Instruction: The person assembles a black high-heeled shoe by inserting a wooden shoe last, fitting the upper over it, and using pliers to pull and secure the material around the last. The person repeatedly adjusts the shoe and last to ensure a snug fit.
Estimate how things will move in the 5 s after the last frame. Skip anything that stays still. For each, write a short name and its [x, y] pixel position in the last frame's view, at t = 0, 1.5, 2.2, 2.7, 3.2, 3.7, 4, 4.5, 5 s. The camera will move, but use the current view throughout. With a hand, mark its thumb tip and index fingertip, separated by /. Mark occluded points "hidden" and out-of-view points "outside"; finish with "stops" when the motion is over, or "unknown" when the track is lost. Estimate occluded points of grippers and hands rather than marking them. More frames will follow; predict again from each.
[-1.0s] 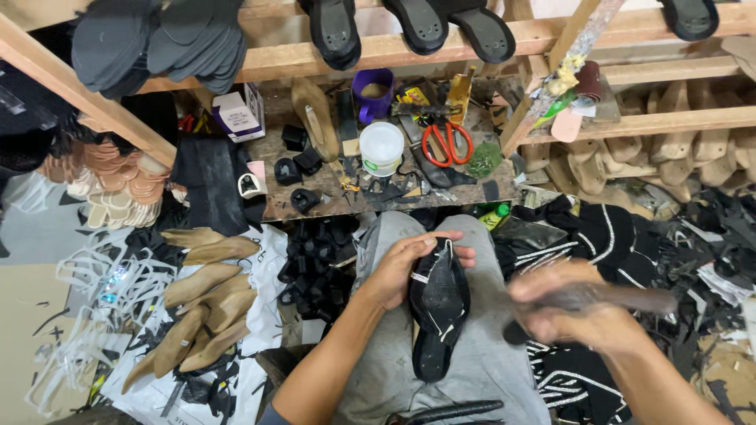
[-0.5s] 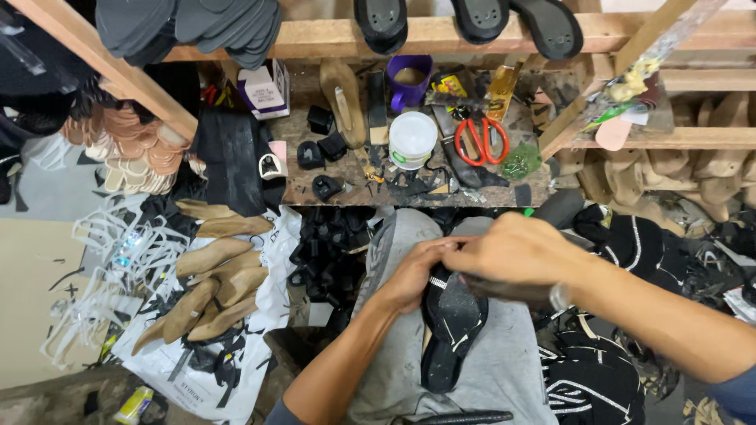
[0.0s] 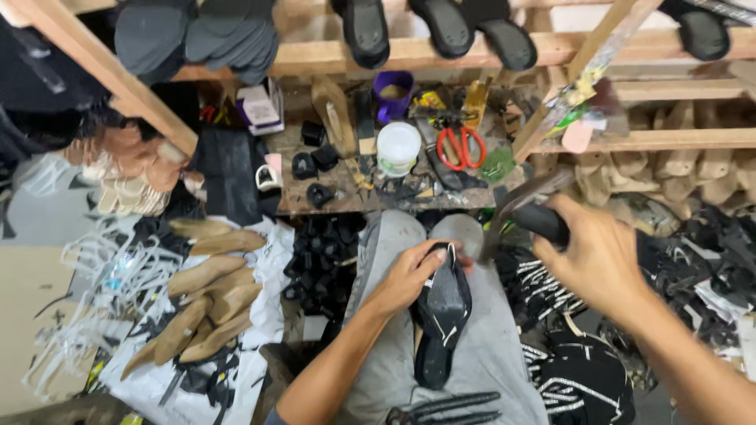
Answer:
black high-heeled shoe with rhinestone trim: [441, 313] [441, 279] [445, 228] [462, 245] [440, 237] [445, 234] [432, 225] [439, 224] [439, 239]
metal hammer with black handle: [526, 215] [493, 411] stops
black-handled pincer pliers: [442, 410] [435, 392] [481, 301] [519, 280] [468, 237] [471, 221] [453, 236] [484, 234] [498, 241]
left hand: [444, 253]/[461, 247] [452, 257]/[453, 227] [422, 202]/[443, 179] [448, 238]/[470, 216] [425, 210]/[446, 191] [433, 207]/[450, 187] [432, 209]/[447, 188] [428, 219]/[425, 158] [423, 227]/[420, 163]
right hand: [526, 248]/[534, 218] [487, 384]/[489, 368] [462, 333]/[455, 311] [504, 288]/[476, 278] [451, 263]/[463, 244] [482, 262]/[487, 241] [448, 257]/[460, 242] [444, 237]/[460, 218] [455, 248]/[468, 249]

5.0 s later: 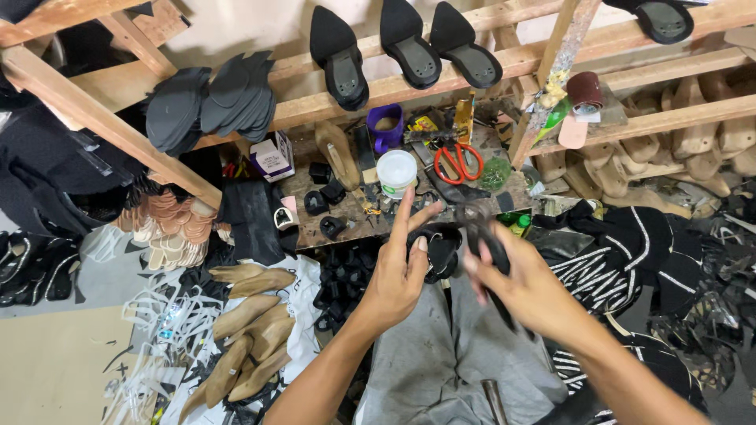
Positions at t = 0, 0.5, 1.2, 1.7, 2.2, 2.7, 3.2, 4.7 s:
black high-heeled shoe with rhinestone trim: [437, 254] [444, 253] [434, 261] [431, 267] [430, 269] [425, 273] [416, 270] [464, 318]
metal hammer with black handle: [495, 403] [495, 403] [495, 403] [495, 403] [495, 403] [495, 403] [495, 403] [495, 288]
black-handled pincer pliers: [487, 248] [470, 271] [450, 281] [444, 288] [442, 294] [455, 307] [415, 361] outside
left hand: [422, 244]/[408, 186] [433, 263]/[413, 202] [424, 264]/[418, 201] [422, 272]/[422, 211] [416, 279]/[415, 220] [409, 287]/[407, 231] [406, 278]/[403, 222] [431, 230]/[466, 241]
right hand: [457, 260]/[471, 260] [485, 306]/[483, 289] [470, 301]/[465, 284] [469, 313]/[462, 294] [463, 314]/[455, 300] [439, 333]/[443, 331] [427, 392]/[435, 373] [504, 308]/[513, 298]

